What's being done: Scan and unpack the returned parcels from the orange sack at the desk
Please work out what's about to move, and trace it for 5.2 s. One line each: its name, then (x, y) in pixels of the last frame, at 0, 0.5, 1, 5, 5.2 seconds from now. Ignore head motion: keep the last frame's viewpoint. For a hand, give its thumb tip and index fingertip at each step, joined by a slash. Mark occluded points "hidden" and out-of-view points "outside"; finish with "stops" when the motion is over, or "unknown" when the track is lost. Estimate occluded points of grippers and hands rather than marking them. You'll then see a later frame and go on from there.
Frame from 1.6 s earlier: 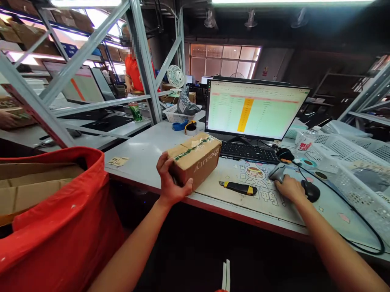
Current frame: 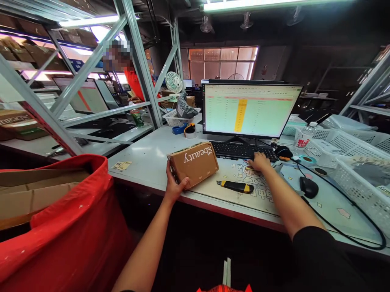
small brown sbeauty cardboard box: (194, 165) (197, 165) (198, 165) (198, 165) (182, 160)
black and yellow utility knife: (236, 187) (236, 187) (236, 187) (225, 184) (225, 184)
left hand: (187, 177)/(168, 160) (190, 180)/(170, 161) (167, 169)/(169, 156) (159, 143)/(157, 147) (171, 156)/(167, 159)
right hand: (247, 161)/(251, 156) (234, 173)/(235, 167) (231, 178)/(231, 169) (221, 187)/(223, 180) (220, 184)/(222, 180)

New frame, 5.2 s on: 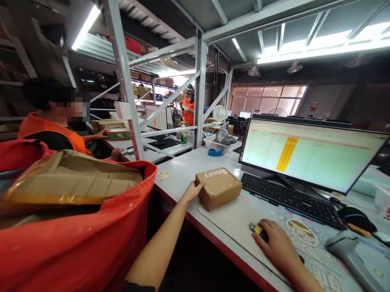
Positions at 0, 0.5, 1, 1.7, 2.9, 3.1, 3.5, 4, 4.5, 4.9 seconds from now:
small brown sbeauty cardboard box: (219, 187) (228, 190) (240, 196) (235, 200) hidden hidden (245, 206) (247, 201) (243, 204) (241, 205)
black and yellow utility knife: (263, 234) (270, 238) (290, 224) (273, 234) (299, 230) (299, 241) (340, 230) (284, 220) (338, 258) (311, 263)
left hand: (208, 179)/(202, 181) (218, 190)/(208, 176) (232, 219)/(211, 185) (230, 213)/(246, 188) unknown
right hand: (256, 231)/(257, 225) (257, 230)/(261, 229) (279, 215)/(279, 217) (260, 204)/(260, 220) (270, 199)/(277, 209) (270, 206)/(278, 218) (298, 215)/(303, 224) (237, 205)/(233, 203) (305, 244)/(299, 235) (259, 199)/(256, 184)

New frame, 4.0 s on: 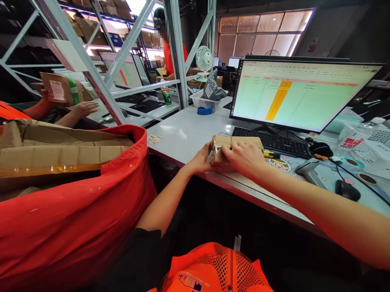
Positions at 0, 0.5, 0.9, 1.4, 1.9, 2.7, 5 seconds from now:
black and yellow utility knife: (268, 154) (299, 176) (286, 183) stops
left hand: (220, 170)/(214, 140) (215, 168)/(214, 141) (217, 168)/(210, 136) (232, 157)/(231, 150) stops
right hand: (228, 152)/(225, 151) (278, 172)/(274, 168) (247, 145)/(245, 133) (235, 144)/(235, 137) (232, 143)/(236, 140) (235, 130)/(243, 137) unknown

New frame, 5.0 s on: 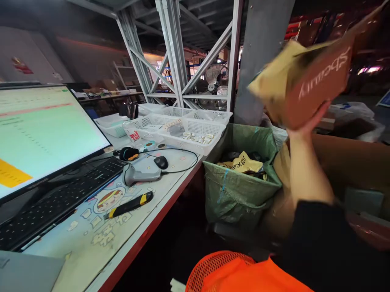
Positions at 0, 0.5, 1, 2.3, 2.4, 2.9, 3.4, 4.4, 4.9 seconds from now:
white product box: hidden outside outside outside outside outside (78, 225) hidden hidden

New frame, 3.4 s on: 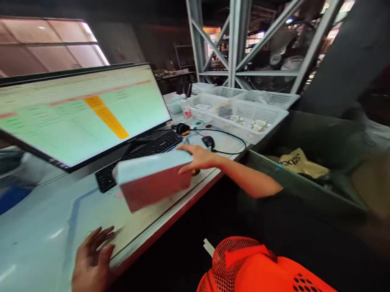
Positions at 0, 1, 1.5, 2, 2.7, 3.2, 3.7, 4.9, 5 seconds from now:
gray handheld barcode scanner: (193, 150) (193, 150) hidden hidden (191, 153) (164, 140) (130, 165) (182, 152) (182, 152)
right hand: (178, 175)/(175, 152) (168, 202)/(172, 198) unknown

